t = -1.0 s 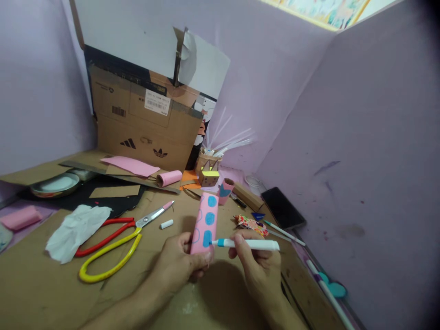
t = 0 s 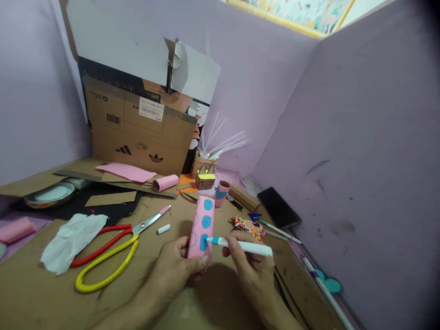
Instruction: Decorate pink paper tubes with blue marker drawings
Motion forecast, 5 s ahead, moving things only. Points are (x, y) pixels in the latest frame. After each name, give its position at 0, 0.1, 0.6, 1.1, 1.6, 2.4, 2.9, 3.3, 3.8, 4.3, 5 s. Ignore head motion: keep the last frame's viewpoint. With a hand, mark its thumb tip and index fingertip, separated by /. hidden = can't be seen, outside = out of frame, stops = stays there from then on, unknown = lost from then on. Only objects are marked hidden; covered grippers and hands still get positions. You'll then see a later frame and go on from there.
pink paper tube with blue circles: (202, 229) (202, 229) (204, 231) (214, 236) (196, 267) (186, 260) (191, 267) (189, 262) (195, 271) stops
white marker with blue tip: (240, 246) (249, 243) (232, 234) (236, 231) (219, 248) (240, 238) (246, 239) (239, 233) (246, 238) (244, 240) (241, 238)
left hand: (213, 257)/(206, 249) (213, 258)/(206, 249) (201, 257)/(201, 244) (210, 260)/(202, 235) (203, 251)/(206, 237) (192, 245)/(193, 239) (195, 254)/(198, 249) (196, 248)/(197, 243) (204, 256)/(203, 248) stops
right hand: (231, 240)/(226, 244) (240, 236)/(233, 234) (215, 242)/(225, 221) (211, 245)/(222, 216) (191, 283)/(194, 238) (241, 232)/(226, 232) (237, 230)/(231, 234) (235, 221)/(226, 230) (235, 231)/(228, 237) (231, 232)/(226, 242) (231, 231)/(225, 240)

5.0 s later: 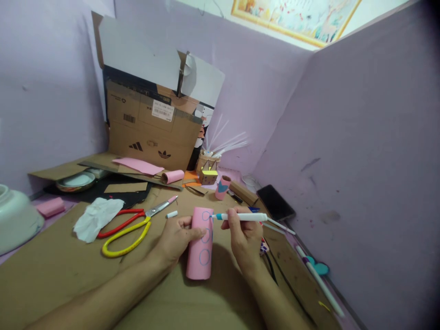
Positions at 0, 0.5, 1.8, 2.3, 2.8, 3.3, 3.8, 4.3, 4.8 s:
right hand: (231, 211)/(226, 219) (231, 209)/(226, 218) (228, 212)/(222, 219) (225, 214)/(220, 225) (225, 213)/(222, 229) (232, 208)/(227, 222) stops

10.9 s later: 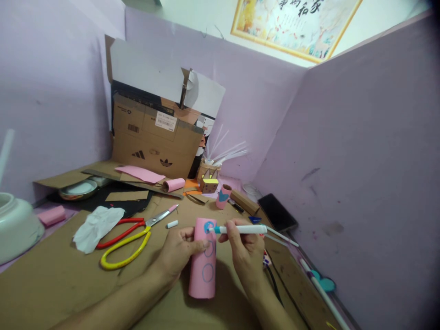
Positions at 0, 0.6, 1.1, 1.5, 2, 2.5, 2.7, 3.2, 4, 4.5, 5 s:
white marker with blue tip: (238, 229) (238, 229) (240, 228) (250, 226) (241, 227) stops
right hand: (228, 223)/(223, 232) (229, 223)/(224, 231) (230, 221)/(225, 230) (242, 218)/(234, 227) (233, 220)/(228, 228) (232, 220)/(227, 228) (234, 220)/(228, 230) (229, 223)/(225, 228) (229, 224)/(225, 230) stops

